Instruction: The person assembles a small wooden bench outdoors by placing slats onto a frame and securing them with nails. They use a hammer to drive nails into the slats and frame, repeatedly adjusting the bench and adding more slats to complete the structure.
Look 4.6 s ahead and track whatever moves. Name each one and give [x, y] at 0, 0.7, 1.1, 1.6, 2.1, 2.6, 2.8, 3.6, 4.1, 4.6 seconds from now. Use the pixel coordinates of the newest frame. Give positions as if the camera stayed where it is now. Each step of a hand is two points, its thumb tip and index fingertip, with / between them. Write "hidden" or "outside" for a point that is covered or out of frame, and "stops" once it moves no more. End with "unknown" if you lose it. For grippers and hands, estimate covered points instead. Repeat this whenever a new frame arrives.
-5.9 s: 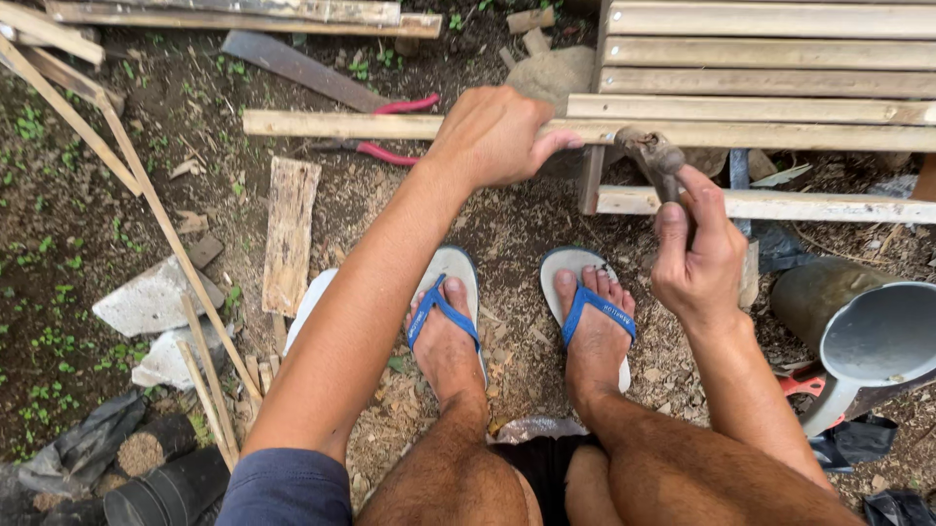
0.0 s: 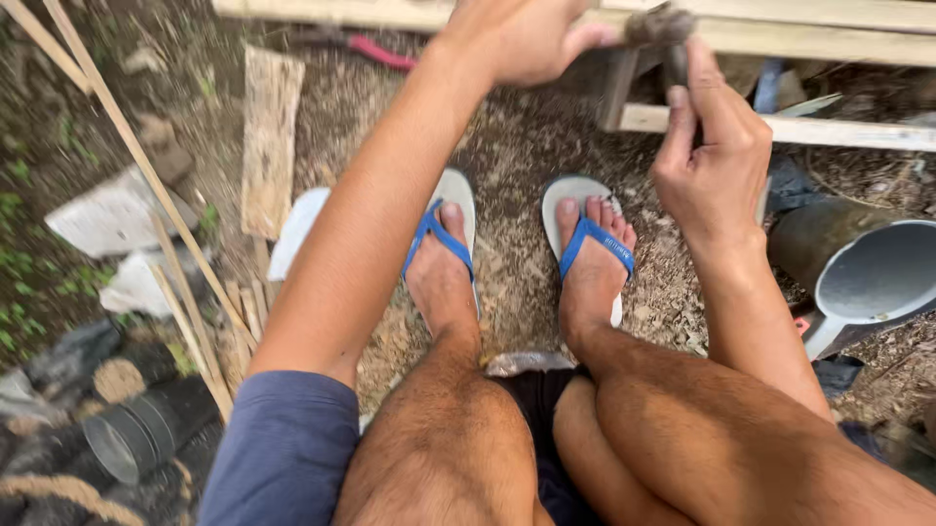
hammer: [673, 58] [675, 243] stops
small slatted wooden bench: hidden outside outside outside outside [761, 56] [745, 72] [725, 100] [700, 109] [826, 69]
right hand: [692, 100]/[703, 44] [678, 255]/[700, 233] [783, 158]/[742, 151] outside outside outside outside [760, 25]/outside [713, 56]/outside outside

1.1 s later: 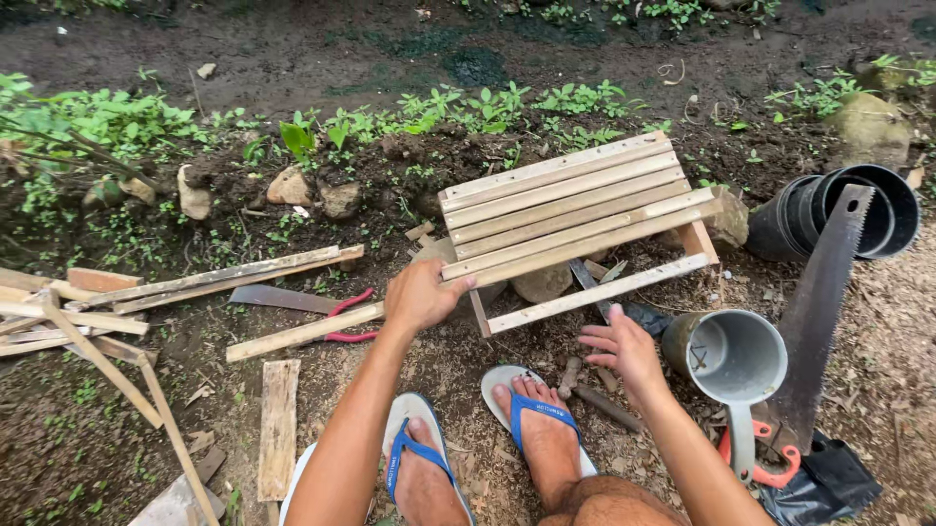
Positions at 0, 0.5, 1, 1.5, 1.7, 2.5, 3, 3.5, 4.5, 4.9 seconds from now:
small slatted wooden bench: [575, 226] [619, 178] [620, 217] [536, 270] [537, 279] [537, 295] [524, 305] [552, 270] [486, 226] [475, 227]
left hand: [474, 282]/[445, 281] [443, 325]/[396, 328] [376, 373]/[367, 348] [370, 379]/[363, 350] [372, 381]/[363, 355] [388, 391]/[372, 363] [405, 402]/[379, 368] [366, 390]/[351, 366] [391, 307]/[376, 312] [383, 322]/[373, 324]
right hand: [614, 309]/[599, 313] [613, 261]/[601, 246] [582, 169]/[545, 142] [532, 231]/[494, 216] [538, 240]/[501, 224] [542, 253]/[500, 241] [508, 280]/[483, 259] [534, 230]/[494, 233] [527, 236]/[506, 253] [508, 257]/[493, 263]

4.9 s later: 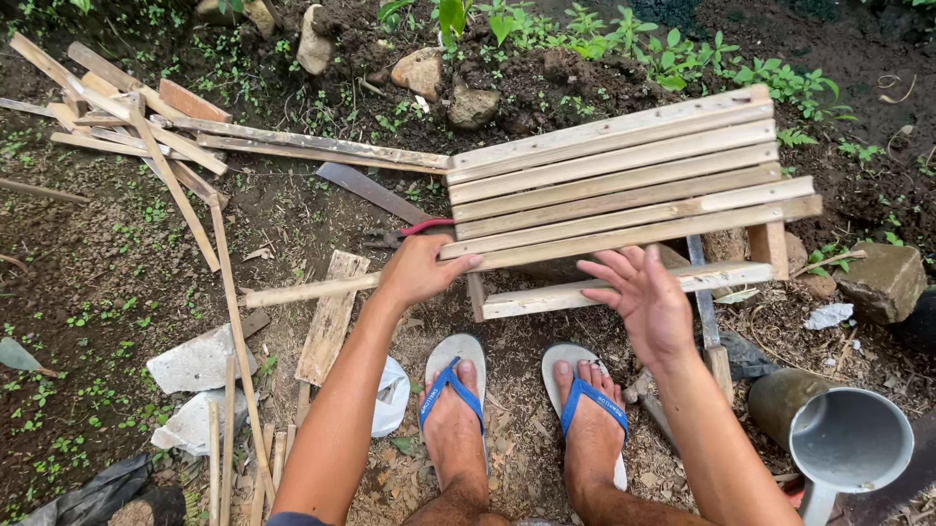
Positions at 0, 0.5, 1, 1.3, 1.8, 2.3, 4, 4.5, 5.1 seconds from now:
small slatted wooden bench: [617, 197] [513, 212] [623, 232] [599, 228] [572, 178] stops
long bamboo slat: hidden hidden hidden hidden hidden hidden [231, 472] outside [291, 424]
left hand: [477, 262]/[460, 257] [392, 307]/[376, 307] [479, 281]/[453, 273] [460, 274]/[437, 267] [499, 297]/[474, 246] [473, 359]/[467, 332] [259, 431]/[231, 394] unknown
right hand: [653, 249]/[617, 243] [505, 296]/[508, 259] [605, 304]/[597, 281] [580, 296]/[575, 274] [592, 310]/[584, 291] [620, 330]/[618, 307] [573, 333]/[561, 306] [621, 309]/[611, 264] [640, 342]/[632, 288]

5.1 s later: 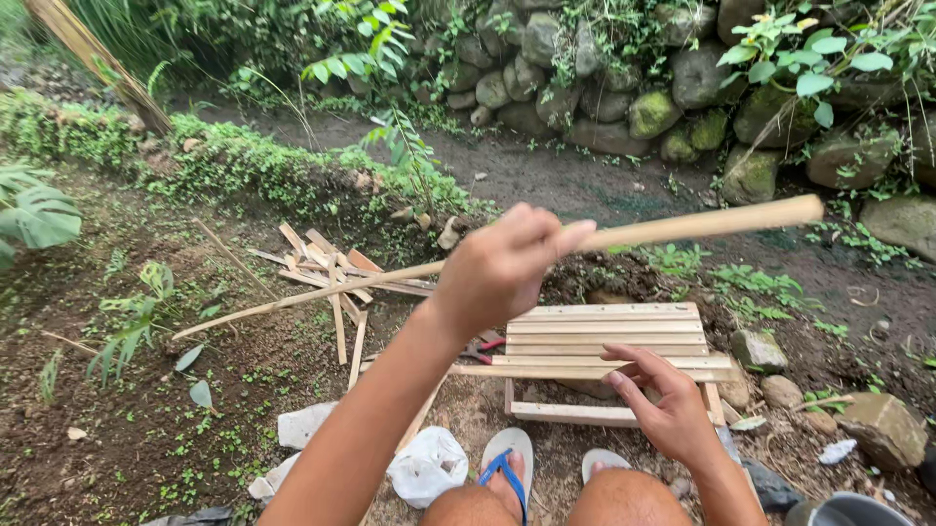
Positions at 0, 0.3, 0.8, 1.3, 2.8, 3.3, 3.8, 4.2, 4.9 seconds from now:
long bamboo slat: [490, 260] [535, 172] [648, 18] [684, 391] [707, 404] [702, 406] [681, 404] [680, 404] [696, 411]
left hand: [555, 252]/[589, 222] [616, 164]/[643, 137] outside [464, 400]/[461, 392] [486, 404]/[489, 409] [485, 408]/[486, 414] [489, 402]/[492, 407] stops
right hand: [616, 381]/[608, 348] [577, 340]/[574, 297] [696, 156]/[761, 90] [679, 401]/[686, 382] [738, 413]/[743, 419] [740, 414]/[746, 418] [745, 420]/[743, 420] [744, 422]/[746, 422] [744, 421]/[742, 428]

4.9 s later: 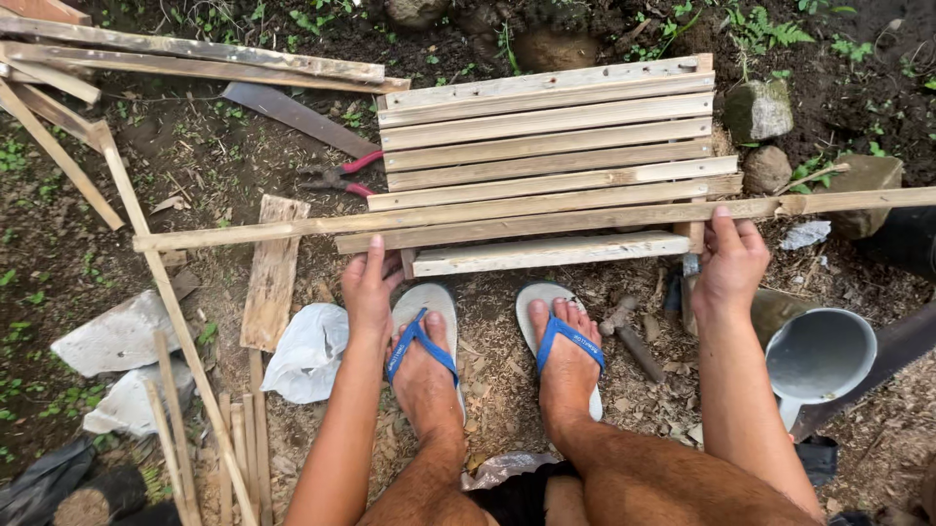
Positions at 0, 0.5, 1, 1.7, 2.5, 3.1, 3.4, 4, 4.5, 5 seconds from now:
small slatted wooden bench: [548, 161] [548, 161] [548, 161] [548, 161] [548, 161] [548, 161] [554, 161] [484, 158] [413, 167] [397, 175]
long bamboo slat: [673, 213] [659, 213] [638, 216] [618, 216] [684, 213] [687, 213] [674, 213] [618, 187] [571, 179] [557, 173]
left hand: [375, 242]/[390, 241] [404, 236]/[410, 240] [409, 234]/[413, 236] [411, 232]/[416, 233] [405, 240]/[410, 239] [398, 241]/[404, 240] [399, 243]/[401, 234] [349, 256]/[351, 271] [290, 286]/[299, 282] [299, 292]/[305, 292]
right hand: [724, 209]/[718, 217] [571, 239]/[579, 237] [491, 240]/[494, 234] [422, 229]/[425, 223] [711, 237]/[712, 237] [711, 211]/[706, 208] [695, 218]/[696, 219] [649, 183]/[651, 181] [583, 180]/[586, 182] [566, 175]/[573, 185]

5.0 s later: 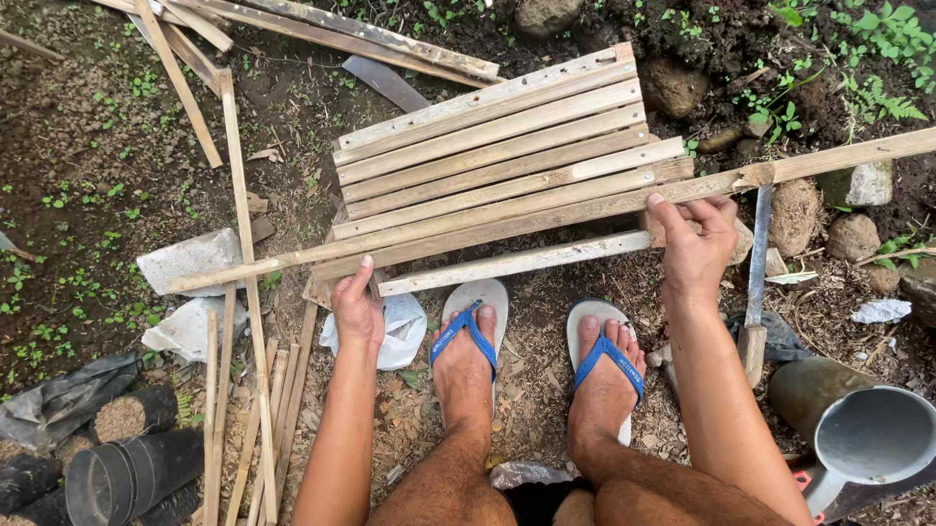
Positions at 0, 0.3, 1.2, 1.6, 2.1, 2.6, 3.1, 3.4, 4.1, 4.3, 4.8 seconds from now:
small slatted wooden bench: [500, 168] [500, 167] [501, 174] [507, 174] [502, 173] [496, 171] [499, 170] [501, 172] [493, 190] stops
long bamboo slat: [643, 199] [632, 199] [617, 202] [619, 202] [627, 199] [632, 201] [634, 200] [628, 200] [692, 197] stops
left hand: [366, 261]/[370, 262] [371, 260]/[368, 263] [374, 255]/[373, 249] [375, 254]/[375, 250] [373, 255]/[375, 248] [370, 257]/[372, 248] [372, 258]/[372, 255] [372, 255]/[376, 255] [306, 296]/[313, 290] [322, 278]/[324, 272] [350, 262]/[349, 247]
right hand: [655, 202]/[659, 213] [663, 196]/[672, 191] [664, 198]/[674, 185] [666, 199]/[676, 187] [665, 194]/[676, 190] [664, 193]/[673, 196] [663, 196]/[673, 192] [664, 194]/[674, 189] [884, 391]/[884, 387] [874, 446]/[881, 438] [796, 405]/[794, 392]

